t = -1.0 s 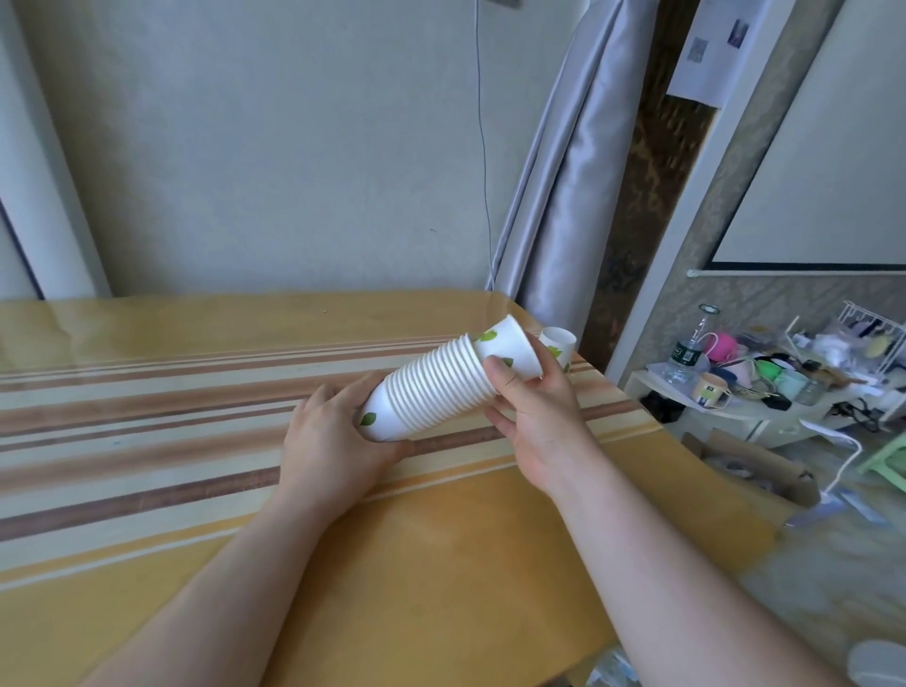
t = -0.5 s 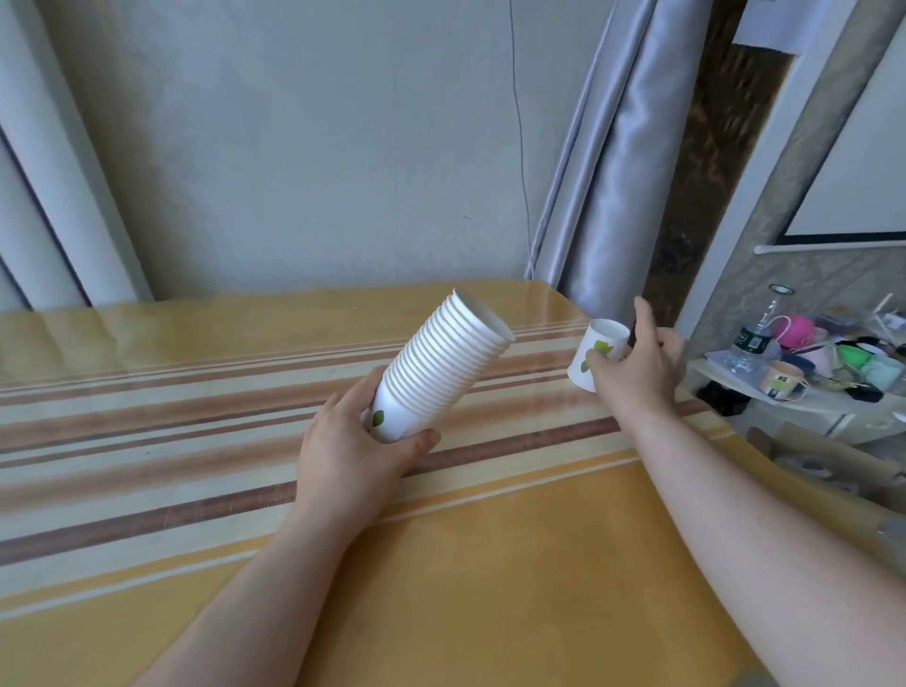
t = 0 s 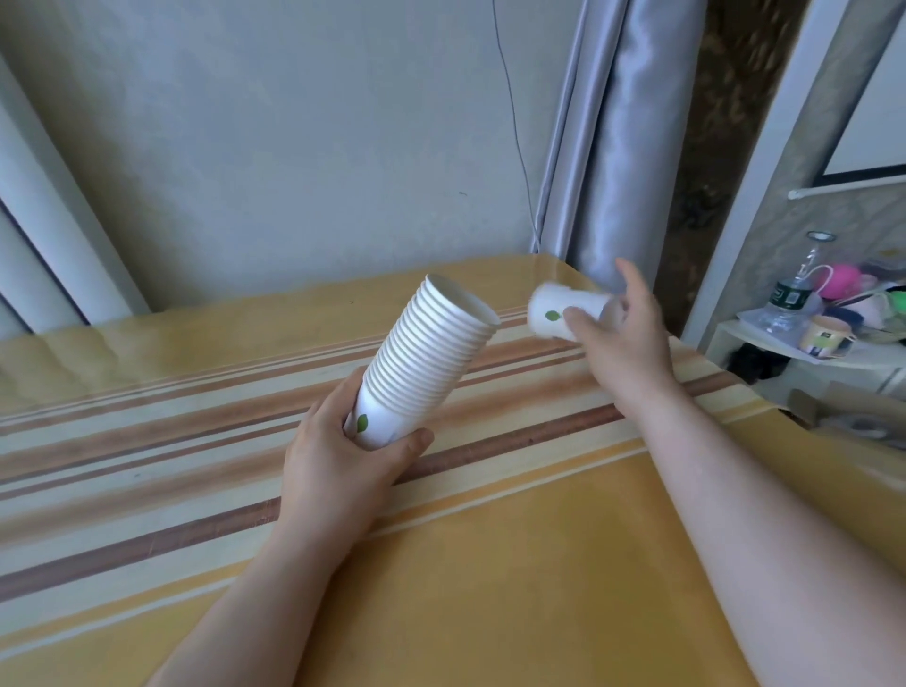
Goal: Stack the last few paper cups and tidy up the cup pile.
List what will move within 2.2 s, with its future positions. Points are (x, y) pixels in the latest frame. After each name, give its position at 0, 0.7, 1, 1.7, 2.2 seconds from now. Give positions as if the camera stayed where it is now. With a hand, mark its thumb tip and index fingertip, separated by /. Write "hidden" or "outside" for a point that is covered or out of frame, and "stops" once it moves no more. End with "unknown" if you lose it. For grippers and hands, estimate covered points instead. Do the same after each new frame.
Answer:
stack of white paper cups: (420, 363) (424, 371) (427, 374) (365, 344) (299, 346)
white paper cup with green leaf print: (569, 312) (559, 277) (513, 288) hidden hidden
left hand: (429, 438)/(394, 368) (434, 445)/(404, 371) (441, 450)/(410, 366) (405, 429)/(353, 401) (306, 474)/(282, 434)
right hand: (573, 313)/(617, 258) (560, 266)/(540, 254) (490, 318)/(505, 264) (344, 433)/(362, 365) (285, 416)/(312, 369)

